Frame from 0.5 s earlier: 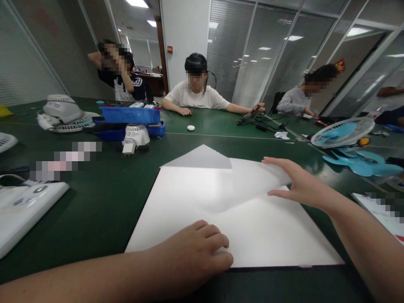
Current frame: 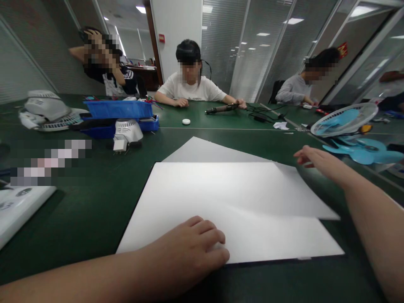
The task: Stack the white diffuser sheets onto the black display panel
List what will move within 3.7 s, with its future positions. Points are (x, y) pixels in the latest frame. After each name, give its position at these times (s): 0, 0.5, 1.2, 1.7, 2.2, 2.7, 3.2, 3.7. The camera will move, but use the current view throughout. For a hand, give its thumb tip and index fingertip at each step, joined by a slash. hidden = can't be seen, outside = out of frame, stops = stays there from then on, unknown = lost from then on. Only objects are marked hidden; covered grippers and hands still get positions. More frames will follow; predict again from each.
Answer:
translucent white diffuser sheet: (246, 178) (231, 187) (235, 201) (225, 207) (224, 206) (222, 201) (221, 203) (220, 206)
left hand: (216, 262)/(222, 258) (216, 264)/(223, 258) (218, 267)/(226, 261) (213, 261)/(215, 257) (215, 258)/(213, 252) (216, 250)/(214, 250) (216, 250)/(218, 251) (218, 256)/(219, 253)
right hand: (300, 149)/(296, 158) (285, 168)/(294, 168) (282, 162)/(283, 159) (272, 167)/(273, 166) (271, 166)/(271, 160) (274, 167)/(270, 159) (274, 168)/(270, 163) (273, 167)/(269, 163)

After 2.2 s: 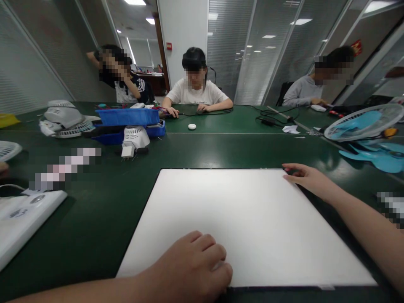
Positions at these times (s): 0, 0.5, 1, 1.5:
left hand: (224, 281)/(222, 274) (224, 271)/(223, 272) (225, 271)/(227, 273) (227, 279)/(229, 276)

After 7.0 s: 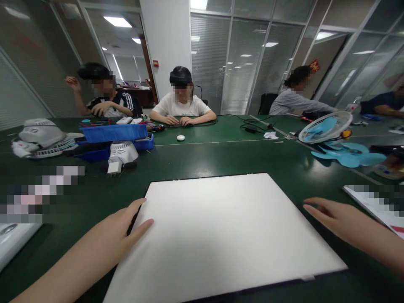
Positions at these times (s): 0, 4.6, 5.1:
black display panel with white backing: (218, 233) (261, 143) (265, 155)
left hand: (151, 217)/(147, 200) (223, 118)/(219, 124) (230, 137)/(227, 136)

